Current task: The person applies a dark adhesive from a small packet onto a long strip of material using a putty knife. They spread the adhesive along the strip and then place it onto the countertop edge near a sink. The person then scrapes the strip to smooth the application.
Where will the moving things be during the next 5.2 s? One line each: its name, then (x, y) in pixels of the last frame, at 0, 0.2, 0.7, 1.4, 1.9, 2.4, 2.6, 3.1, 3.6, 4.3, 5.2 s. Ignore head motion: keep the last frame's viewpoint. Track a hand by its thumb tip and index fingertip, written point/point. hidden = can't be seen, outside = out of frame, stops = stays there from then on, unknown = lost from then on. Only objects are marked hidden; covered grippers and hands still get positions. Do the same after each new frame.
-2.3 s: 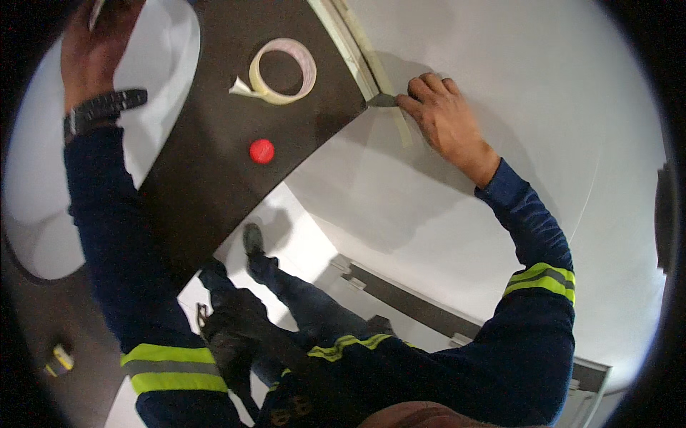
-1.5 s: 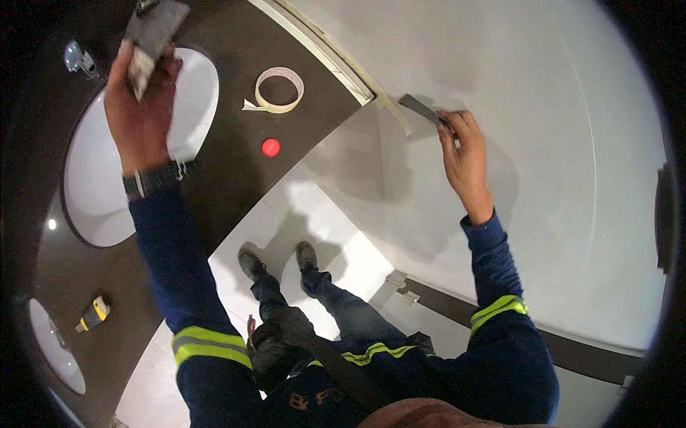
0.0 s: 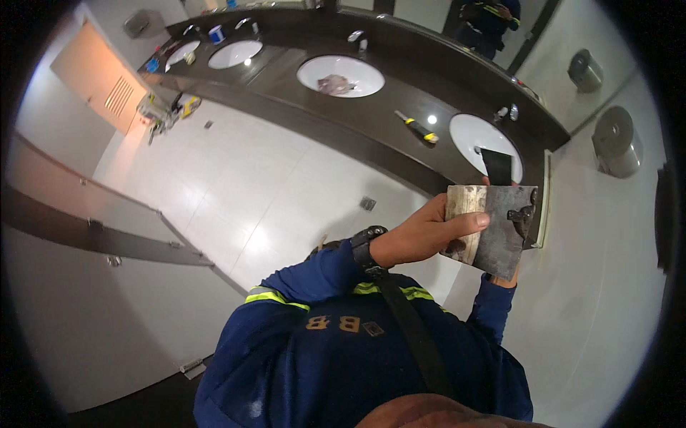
wide metal scraper with dark adhesive: (491, 227) (398, 206) (293, 135) (138, 177) (101, 165) (99, 156) (92, 149) (90, 137) (80, 124) (77, 104) (87, 98)
narrow metal putty knife: (497, 169) (436, 153) (316, 135) (224, 133) (234, 130) (241, 148) (220, 124) (197, 105) (159, 107) (84, 98) (86, 92)
left hand: (485, 212)/(488, 202) (380, 190)/(400, 185) (279, 132)/(294, 129) (129, 175)/(131, 176) (98, 163)/(98, 167) (95, 154)/(94, 157) (91, 148)/(88, 151) (82, 139)/(84, 141) (74, 127)/(76, 127) (75, 105)/(76, 105) (86, 96)/(89, 93)
right hand: (514, 196)/(501, 177) (479, 172)/(461, 156) (335, 124)/(321, 126) (226, 126)/(230, 133) (236, 126)/(242, 127) (239, 144)/(247, 146) (219, 121)/(225, 122) (190, 111)/(196, 111) (158, 105)/(162, 107) (84, 96)/(86, 97) (88, 95)/(85, 92)

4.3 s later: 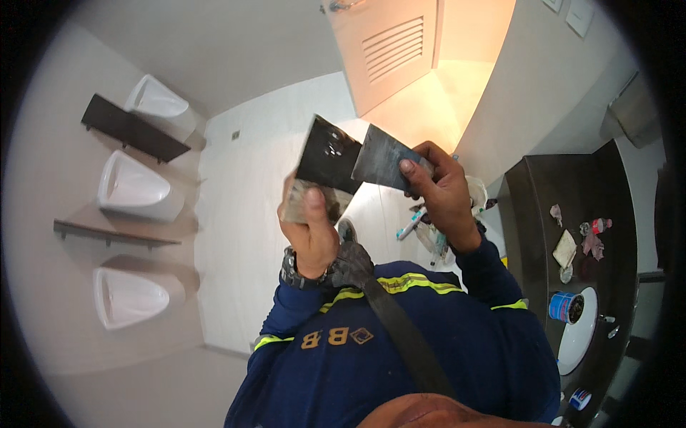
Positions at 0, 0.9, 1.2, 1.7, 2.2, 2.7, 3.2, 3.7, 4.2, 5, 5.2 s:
wide metal scraper with dark adhesive: (324, 169) (389, 111) (450, 163) (507, 223) (499, 372) (460, 198) (347, 142) (361, 157) (371, 171) (380, 163) (376, 162)
narrow metal putty knife: (390, 160) (415, 110) (486, 188) (538, 272) (508, 398) (488, 190) (366, 129) (370, 149) (377, 167) (386, 159) (382, 159)
white printed sack of supplies: (472, 198) (472, 198) (472, 198) (472, 198) (472, 198) (472, 198) (472, 198) (463, 205) (457, 218) (453, 221) (452, 227)
left hand: (311, 189)/(315, 160) (385, 90)/(409, 99) (433, 126)/(456, 138) (510, 207)/(526, 224) (472, 366)/(504, 366) (452, 196)/(459, 185) (338, 133)/(347, 130) (356, 149)/(361, 149) (368, 164)/(372, 167) (378, 154)/(380, 157) (375, 154)/(375, 157)
right hand: (405, 163)/(404, 166) (415, 151)/(416, 114) (476, 216)/(488, 189) (520, 290)/(526, 284) (473, 389)/(490, 391) (419, 391)/(427, 390) (440, 300)/(446, 297) (467, 207)/(469, 208) (453, 208)/(456, 212) (455, 205)/(455, 207) (454, 199)/(460, 200)

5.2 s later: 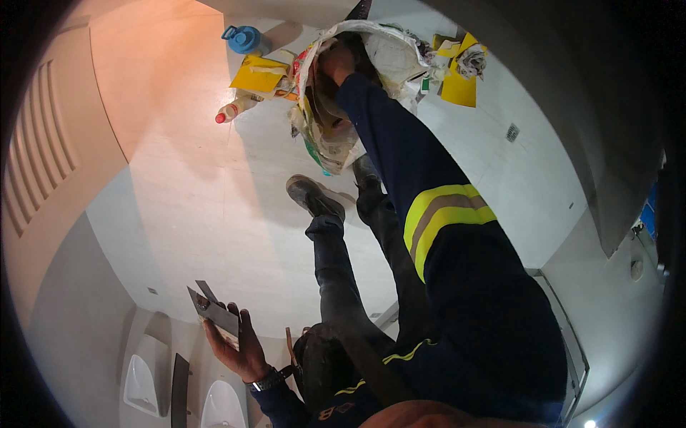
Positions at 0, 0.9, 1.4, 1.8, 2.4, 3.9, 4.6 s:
narrow metal putty knife: (205, 290) (211, 277) (204, 288) (206, 288) (216, 288) (206, 285) (213, 293)
white printed sack of supplies: (357, 88) (378, 83) (362, 85) (358, 80) (374, 87) (357, 83) (357, 83)
right hand: (311, 61)/(317, 50) (327, 88)/(327, 82) (373, 83)/(376, 84) (372, 73)/(372, 74) (367, 66)/(365, 67) (413, 150)/(406, 135) (291, 112)/(293, 105)

